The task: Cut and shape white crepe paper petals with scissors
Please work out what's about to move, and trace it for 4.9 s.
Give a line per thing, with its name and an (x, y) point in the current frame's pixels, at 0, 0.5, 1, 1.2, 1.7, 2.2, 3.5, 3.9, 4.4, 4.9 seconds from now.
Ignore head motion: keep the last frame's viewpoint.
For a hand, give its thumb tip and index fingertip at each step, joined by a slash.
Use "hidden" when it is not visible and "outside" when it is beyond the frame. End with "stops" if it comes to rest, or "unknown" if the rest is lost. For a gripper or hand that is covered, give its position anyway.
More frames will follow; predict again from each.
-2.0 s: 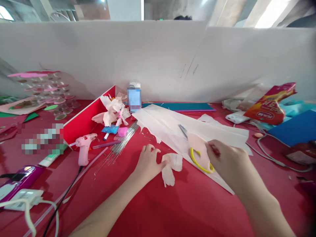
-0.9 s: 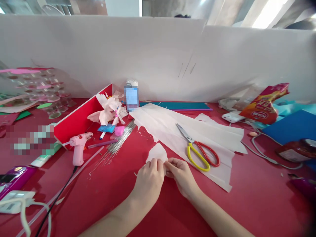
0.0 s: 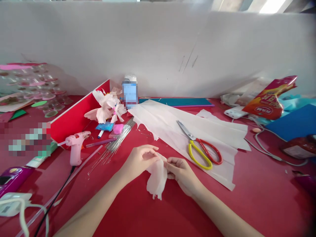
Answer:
white crepe paper petal piece: (157, 176) (156, 180) (156, 179) (155, 180) (156, 179) (156, 178) (158, 172) (158, 172) (158, 171) (160, 164)
white two-lobed paper petal cutout: (150, 167) (147, 172) (146, 173) (146, 173) (146, 174) (147, 173) hidden hidden hidden hidden
left hand: (158, 157)/(159, 159) (160, 160)/(157, 161) (160, 161)/(157, 162) (160, 161)/(156, 162) (159, 161)/(156, 162) (160, 160)/(156, 161) (156, 157)/(148, 157) (154, 157)/(148, 157) (154, 157)/(148, 157) (158, 153)/(148, 140)
right hand: (162, 161)/(165, 169) (158, 167)/(162, 173) (159, 165)/(160, 172) (159, 165)/(160, 172) (159, 164)/(160, 171) (161, 163)/(160, 171) (163, 161)/(165, 167) (163, 161)/(166, 167) (164, 161)/(166, 166) (168, 157)/(169, 162)

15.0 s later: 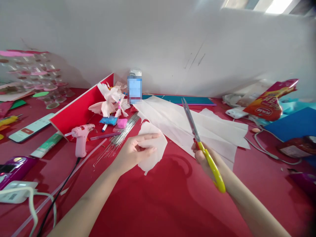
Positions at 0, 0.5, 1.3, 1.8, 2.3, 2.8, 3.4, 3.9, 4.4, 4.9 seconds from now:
scissors with yellow and red handles: (200, 145) (192, 146) stops
white crepe paper petal piece: (152, 147) (153, 148) (162, 166) (161, 166) (162, 163) (162, 158) (165, 150) (168, 146) stops
left hand: (157, 147)/(158, 136) (156, 148)/(157, 136) (156, 171)/(159, 139) (156, 170)/(160, 144) (158, 159)/(156, 136) (164, 162)/(166, 156) (164, 166)/(164, 140) (168, 178)/(171, 154) (169, 165)/(172, 159) (160, 160)/(168, 155)
right hand: (191, 150)/(192, 154) (191, 150)/(192, 151) (164, 154)/(163, 160) (164, 155)/(163, 160) (164, 153)/(164, 157) (168, 149)/(166, 154) (173, 145)/(169, 148) (175, 145)/(171, 145) (176, 143)/(174, 144) (176, 144)/(174, 145)

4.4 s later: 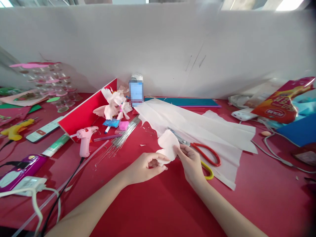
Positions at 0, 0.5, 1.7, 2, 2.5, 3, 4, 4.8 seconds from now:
white crepe paper petal piece: (168, 146) (167, 148) (159, 162) (157, 159) (158, 163) (161, 165) (160, 166) (160, 160)
left hand: (166, 168)/(170, 162) (158, 162)/(166, 157) (157, 153)/(161, 152) (159, 156)/(163, 151) (157, 155)/(156, 135) (153, 152)/(155, 145) (150, 148)/(146, 149) (156, 150)/(157, 147)
right hand: (174, 146)/(173, 147) (174, 146)/(173, 148) (164, 153)/(164, 158) (165, 152)/(164, 156) (164, 153)/(164, 158) (166, 152)/(164, 156) (164, 153)/(163, 158) (166, 151)/(165, 155)

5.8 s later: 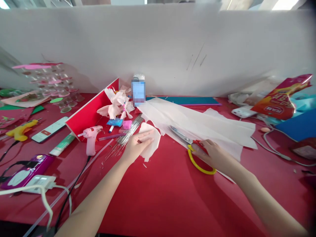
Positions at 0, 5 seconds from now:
scissors with yellow and red handles: (194, 147) (187, 156)
right hand: (197, 150)/(199, 147) (183, 161)/(180, 167)

